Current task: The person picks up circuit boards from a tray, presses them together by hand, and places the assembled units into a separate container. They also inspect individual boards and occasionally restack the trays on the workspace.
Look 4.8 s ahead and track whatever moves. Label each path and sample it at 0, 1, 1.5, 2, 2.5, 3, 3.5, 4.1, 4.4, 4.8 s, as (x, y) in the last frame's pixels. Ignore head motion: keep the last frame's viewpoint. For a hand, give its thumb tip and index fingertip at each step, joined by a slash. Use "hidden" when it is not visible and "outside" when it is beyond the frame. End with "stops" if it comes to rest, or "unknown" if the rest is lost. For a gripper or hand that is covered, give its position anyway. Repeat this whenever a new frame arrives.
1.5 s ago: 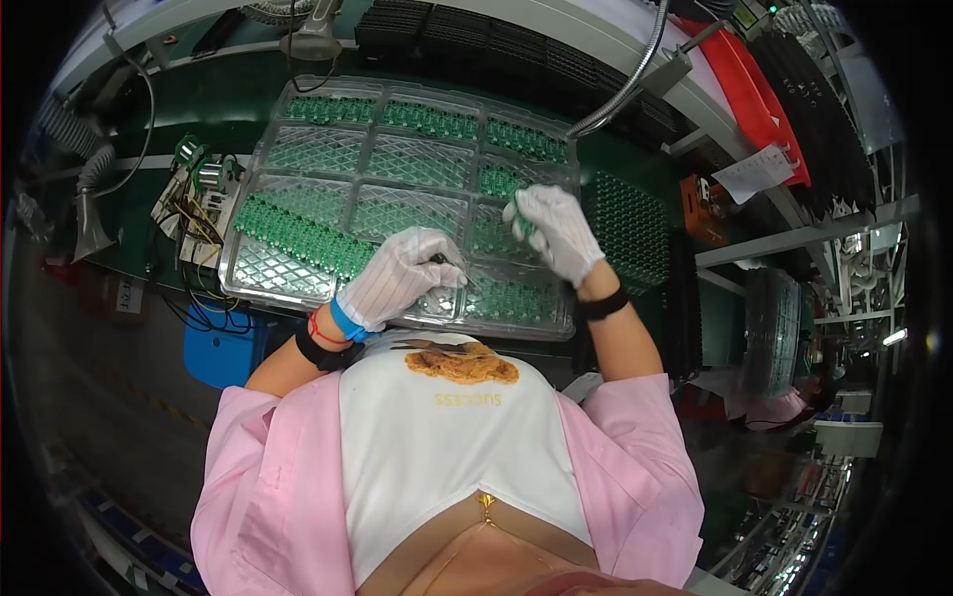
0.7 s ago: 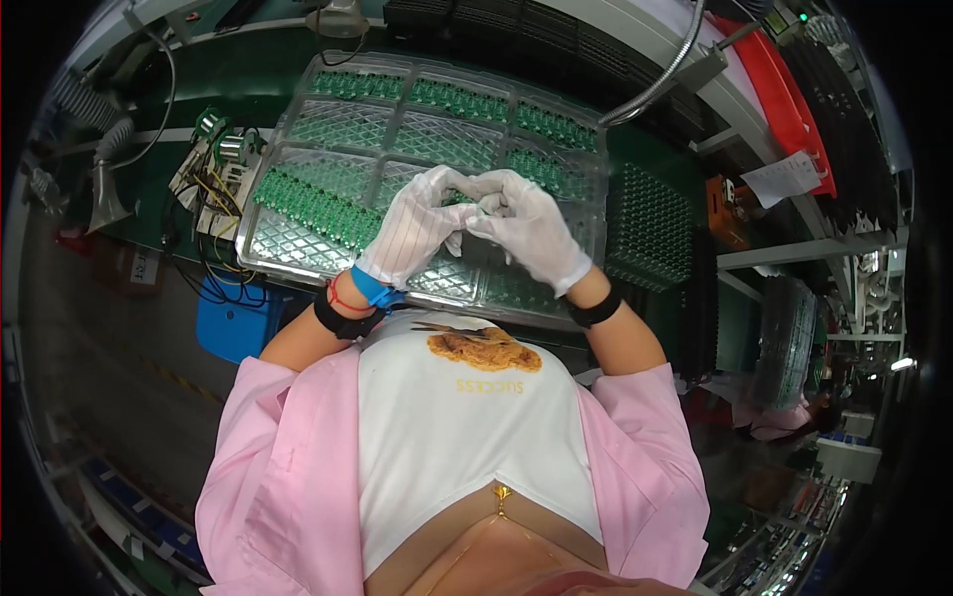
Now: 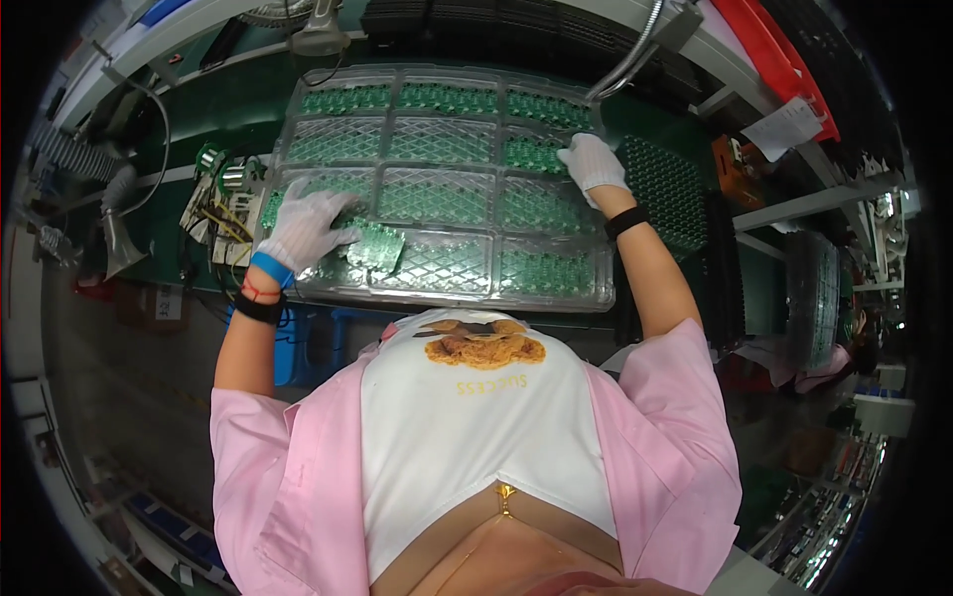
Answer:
long green circuit board strip: (345, 235) (526, 265) (474, 237) (414, 203) (506, 244) (468, 235) (450, 203) (446, 226) (367, 275) (272, 187)
small green circuit board: hidden hidden hidden hidden hidden hidden hidden hidden (395, 260) (422, 139)
left hand: (361, 232)/(353, 197) (528, 291)/(523, 266) (493, 264)/(495, 244) (423, 187)/(406, 159) (473, 225)/(471, 207) (470, 268)/(483, 237) (438, 216)/(453, 197) (444, 258)/(439, 245) (385, 288)/(387, 267) (311, 203)/(308, 181)
right hand: (566, 150)/(579, 150) (544, 284)/(556, 262) (569, 165)/(569, 177) (583, 159)/(591, 150) (512, 240)/(533, 231) (592, 172)/(587, 188) (585, 160)/(600, 148) (471, 248)/(482, 221) (407, 274)/(426, 254) (422, 138)/(438, 126)

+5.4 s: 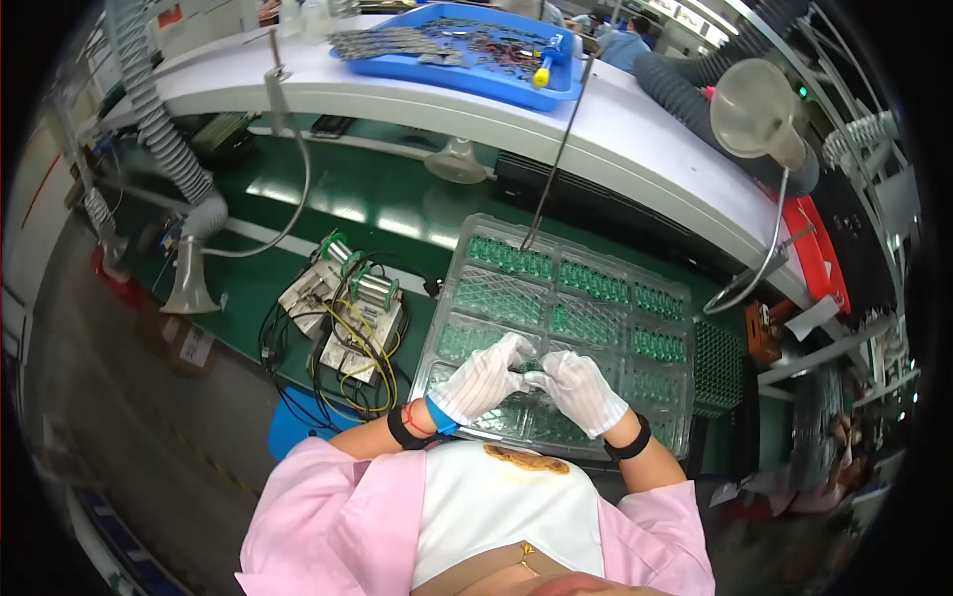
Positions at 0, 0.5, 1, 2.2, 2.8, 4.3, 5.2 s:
long green circuit board strip: (526, 367) (537, 377) (520, 374) (518, 386) (526, 375) (521, 365) (509, 360)
left hand: (533, 379)/(530, 359) (532, 391)/(539, 384) (513, 381)/(510, 361) (519, 408)/(527, 395) (517, 383)/(513, 371) (517, 372)/(507, 359) (519, 361)/(517, 344)
right hand: (536, 379)/(545, 377) (586, 332)/(589, 334) (571, 317)/(585, 309) (584, 317)/(581, 329) (579, 327)/(589, 316) (585, 327)/(602, 321) (601, 332)/(603, 322)

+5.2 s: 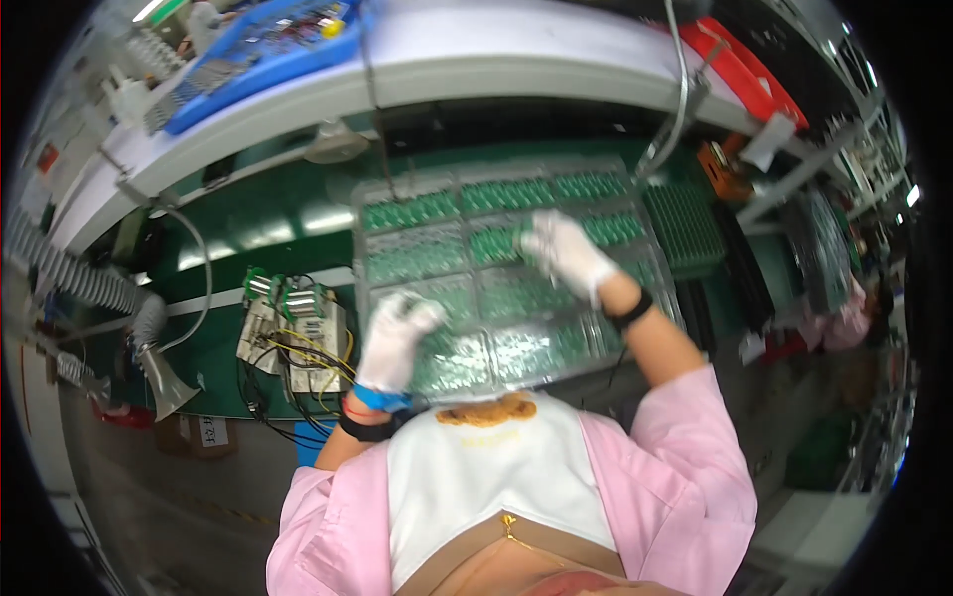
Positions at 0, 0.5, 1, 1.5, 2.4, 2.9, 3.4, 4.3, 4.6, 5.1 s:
long green circuit board strip: (435, 325) (439, 318) (467, 324) (467, 336) (449, 314) (451, 321) (455, 322) (458, 323) (459, 322) (440, 326)
small green circuit board: hidden hidden hidden (522, 243) (538, 232) (551, 222) (555, 219) (548, 236) (548, 238) hidden
left hand: (443, 322)/(436, 304) (444, 337)/(426, 282) (484, 356)/(477, 332) (459, 344)/(455, 344) (448, 319)/(443, 302) (451, 327)/(444, 309) (454, 331)/(447, 313) (462, 337)/(454, 318) (461, 337)/(453, 310) (450, 339)/(439, 330)
right hand: (524, 249)/(524, 236) (533, 234)/(543, 215) (485, 329)/(489, 321) (518, 248)/(531, 265) (542, 240)/(558, 226) (551, 235)/(560, 222) (552, 231)/(561, 217) (547, 235)/(557, 225) (548, 225)/(557, 220) (461, 335)/(470, 326)

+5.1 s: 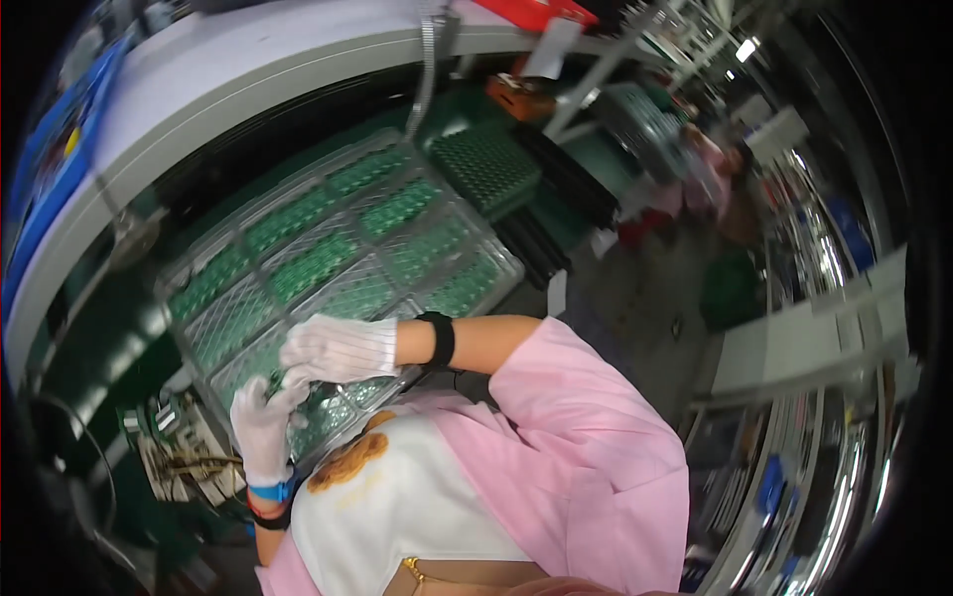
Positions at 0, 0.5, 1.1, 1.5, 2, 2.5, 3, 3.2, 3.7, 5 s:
green circuit board panel: hidden hidden hidden hidden (497, 165) (528, 182) (352, 342) (334, 377) (481, 276) (286, 480)
green circuit board half-panel strip: hidden hidden hidden hidden hidden hidden hidden hidden (373, 266) (395, 266)
left hand: (295, 389)/(282, 384) (198, 368)/(191, 366) (211, 322)/(203, 322) (202, 329)/(187, 318) (151, 414)/(153, 404) (226, 433)/(225, 426) (369, 373)/(350, 339) (326, 387)/(322, 354) (384, 270)/(364, 242) (302, 483)/(292, 469)
right hand: (298, 384)/(303, 369) (364, 210)/(363, 211) (365, 220)/(369, 199) (476, 209)/(476, 186) (522, 196)/(517, 186) (561, 188)/(565, 186) (398, 333)/(361, 326) (353, 370)/(326, 341) (486, 240)/(464, 238) (291, 486)/(278, 473)

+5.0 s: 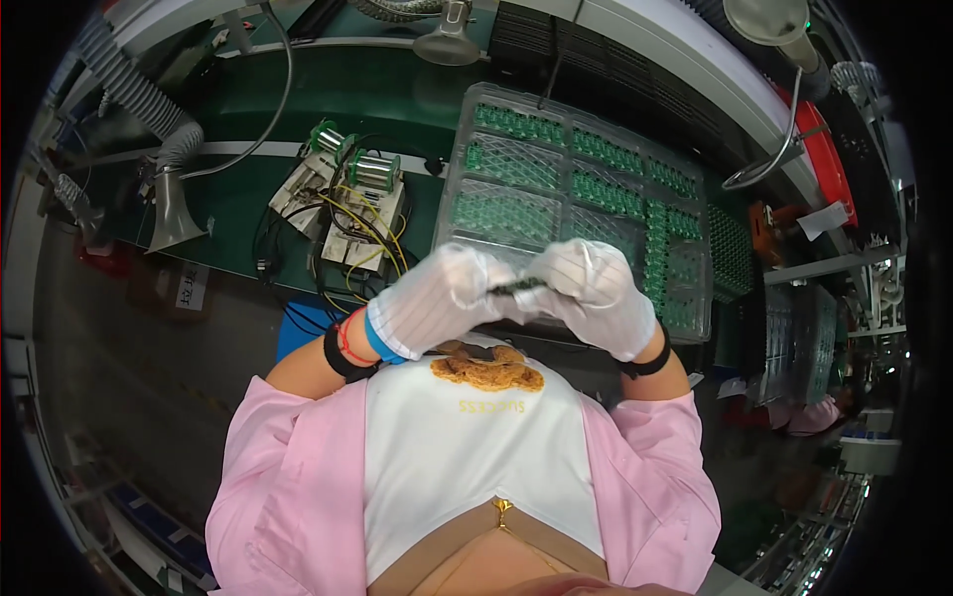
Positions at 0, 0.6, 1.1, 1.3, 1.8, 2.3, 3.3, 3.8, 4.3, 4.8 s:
green circuit board panel: (517, 286) (376, 192) (450, 206) (460, 224) (462, 241) (458, 215) (417, 198) (437, 219) (425, 207) (459, 197)
left hand: (513, 304)/(525, 285) (357, 155)/(349, 132) (430, 214)/(435, 191) (464, 228)/(458, 202) (458, 265)/(448, 248) (458, 249)/(442, 232) (429, 200)/(422, 154) (458, 213)/(454, 153) (434, 168)/(437, 158) (454, 203)/(448, 185)
right hand: (529, 291)/(530, 273) (491, 156)/(502, 153) (457, 221)/(461, 193) (483, 240)/(488, 209) (472, 252)/(473, 225) (468, 231)/(470, 222) (487, 158)/(502, 142) (525, 153)/(531, 163) (498, 155)/(510, 144) (470, 192)/(484, 187)

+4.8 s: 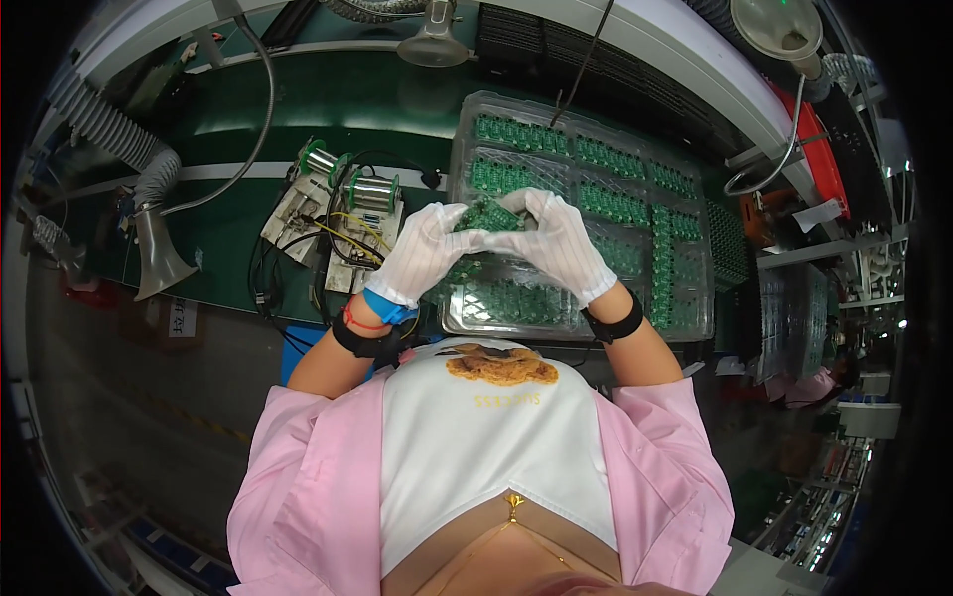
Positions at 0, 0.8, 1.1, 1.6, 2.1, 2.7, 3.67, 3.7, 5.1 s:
green circuit board panel: (482, 228) (451, 227) (481, 230) (491, 249) (481, 231) (513, 260) (472, 241) (472, 243) (463, 242)
left hand: (477, 234)/(469, 214) (459, 230)/(460, 188) (485, 241)/(488, 187) (488, 266)/(490, 252) (482, 239)/(484, 181) (496, 271)/(502, 269) (476, 267)/(479, 222) (466, 270)/(470, 231) (453, 267)/(455, 230)
right hand: (495, 222)/(508, 216) (539, 176)/(549, 173) (495, 225)/(502, 207) (547, 185)/(553, 187) (542, 185)/(552, 175) (531, 248)/(534, 238) (480, 261)/(481, 232) (479, 263)/(479, 235) (472, 252)/(475, 237)

